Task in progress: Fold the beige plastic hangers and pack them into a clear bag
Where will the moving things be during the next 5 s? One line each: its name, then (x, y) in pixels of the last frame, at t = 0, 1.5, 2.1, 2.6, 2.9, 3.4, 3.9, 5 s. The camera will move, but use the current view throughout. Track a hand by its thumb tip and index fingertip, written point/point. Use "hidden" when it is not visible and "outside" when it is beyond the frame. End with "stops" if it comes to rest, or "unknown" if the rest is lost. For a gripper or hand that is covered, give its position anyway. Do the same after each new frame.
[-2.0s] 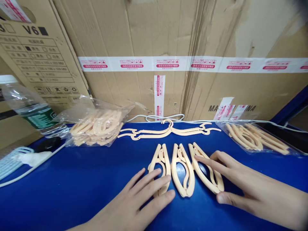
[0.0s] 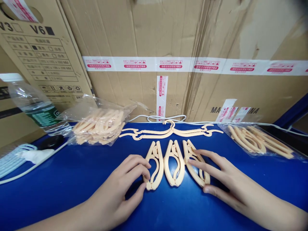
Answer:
beige folding hanger: (173, 132) (173, 132) (174, 132) (178, 134) (180, 129) (191, 121) (175, 142) (177, 157)
left hand: (143, 181)/(149, 186) (144, 177)/(149, 177) (141, 175)/(147, 175) (141, 176)/(146, 175) (141, 171)/(146, 168) (135, 154)/(130, 137) (140, 162)/(148, 147) (143, 158)/(145, 155)
right hand: (203, 186)/(188, 159) (206, 160)/(197, 144) (208, 145)/(200, 135) (207, 144)/(204, 145) (209, 141)/(209, 143) (220, 141)/(219, 141) (216, 160)/(208, 152) (222, 155)/(213, 146)

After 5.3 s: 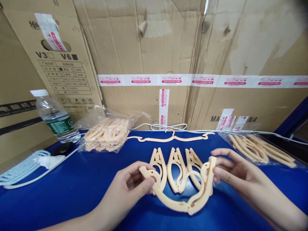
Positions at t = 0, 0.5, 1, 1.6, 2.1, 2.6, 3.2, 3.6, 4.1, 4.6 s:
beige folding hanger: (177, 170) (177, 170) (177, 170) (177, 170) (177, 170) (177, 170) (177, 170) (177, 170) (177, 167) (174, 163)
beige folding hanger: (185, 201) (181, 198) (180, 188) (182, 185) (183, 200) (223, 169) (217, 170) (216, 170) (213, 166) (210, 164)
left hand: (157, 177)/(154, 172) (159, 188)/(159, 169) (161, 198)/(167, 180) (163, 221)/(171, 177) outside/(173, 191) (152, 211)/(170, 186) outside/(179, 197) (160, 228)/(181, 196) (160, 224)/(181, 198) outside/(177, 191)
right hand: (214, 166)/(211, 155) (212, 216)/(194, 188) (211, 217)/(193, 183) (220, 230)/(194, 186) unknown

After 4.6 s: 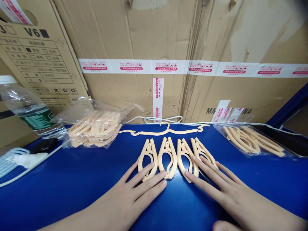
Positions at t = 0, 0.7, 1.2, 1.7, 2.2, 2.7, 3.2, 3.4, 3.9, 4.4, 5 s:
beige folding hanger: (168, 130) (168, 130) (168, 130) (168, 130) (168, 130) (168, 130) (171, 129) (179, 124) (179, 130) (170, 156) (169, 163)
left hand: (147, 230)/(170, 186) (152, 224)/(165, 181) (145, 205)/(158, 176) (145, 204)/(157, 176) (143, 199)/(155, 177) (142, 200)/(155, 180) (140, 202)/(153, 180) (137, 180)/(143, 165) (125, 148)/(124, 135) (139, 166)/(141, 158) (136, 165)/(136, 164)
right hand: (210, 230)/(188, 176) (210, 223)/(190, 174) (208, 222)/(190, 174) (208, 221)/(193, 169) (213, 145)/(203, 138) (200, 133)/(190, 129) (197, 131)/(199, 135) (215, 131)/(218, 134) (218, 153)/(216, 153) (218, 169)/(204, 161) (235, 169)/(213, 156)

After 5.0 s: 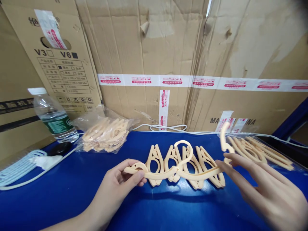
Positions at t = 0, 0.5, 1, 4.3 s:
beige folding hanger: (177, 169) (173, 156) (183, 218) (231, 168)
left hand: (146, 170)/(144, 170) (147, 169)/(143, 163) (157, 184)/(156, 177) unknown
right hand: (240, 179)/(219, 165) (223, 173)/(217, 162) (218, 176)/(217, 170) (236, 204)/(217, 163)

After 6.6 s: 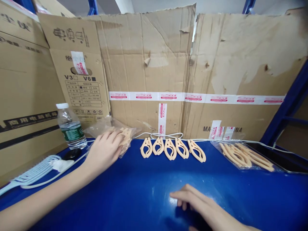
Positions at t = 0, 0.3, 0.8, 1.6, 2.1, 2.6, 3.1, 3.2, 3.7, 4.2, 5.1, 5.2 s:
beige folding hanger: (196, 151) (196, 151) (196, 151) (196, 151) (196, 151) (196, 151) (206, 158) (212, 168) (234, 190) outside (191, 197) (189, 193)
clear plastic bag: (113, 130) (129, 140) (178, 200) (176, 206) (173, 202) (175, 199) (177, 208) (178, 210) (180, 213) (179, 214) (174, 213) (174, 213)
left hand: (122, 143)/(125, 139) (134, 153)/(140, 152) (166, 223)/(168, 225) (165, 220)/(172, 215) (163, 210)/(171, 211) (166, 218)/(173, 220) (165, 223)/(177, 217) (164, 225)/(178, 219) outside/(180, 221) outside/(181, 221) outside/(184, 225) outside/(185, 223)
right hand: (193, 226)/(171, 195) (190, 181)/(183, 177) (188, 187)/(178, 165) (184, 203)/(173, 176) (184, 214)/(177, 206) (190, 181)/(184, 176) (212, 159)/(199, 154) (224, 173)/(211, 165) (269, 209)/(247, 188) outside (190, 216)/(191, 221) (189, 214)/(192, 222)

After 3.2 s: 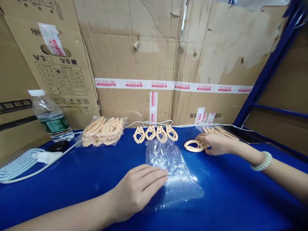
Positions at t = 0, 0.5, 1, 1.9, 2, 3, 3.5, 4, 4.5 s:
beige folding hanger: (172, 133) (172, 133) (172, 133) (172, 133) (172, 133) (182, 137) (199, 151) (178, 213) (156, 164)
beige folding hanger: (196, 146) (210, 154) (186, 206) (179, 165) (178, 162) (180, 171) stops
clear plastic bag: (169, 175) (172, 177) (171, 178) (167, 178) (166, 178) (173, 185) (173, 186) (172, 186) (168, 185)
left hand: (159, 185)/(169, 180) (158, 190)/(171, 181) (161, 192)/(172, 181) (164, 193)/(174, 184) (164, 193)/(175, 183) (162, 195)/(175, 191) (159, 190)/(174, 186) (161, 196)/(174, 189) (161, 194)/(174, 188)
right hand: (205, 148)/(195, 144) (232, 162)/(219, 150) outside/(180, 226) (178, 178)/(179, 182) (178, 178)/(180, 183) (189, 139)/(179, 136) (214, 152)/(201, 145) outside (166, 211)/(159, 190)

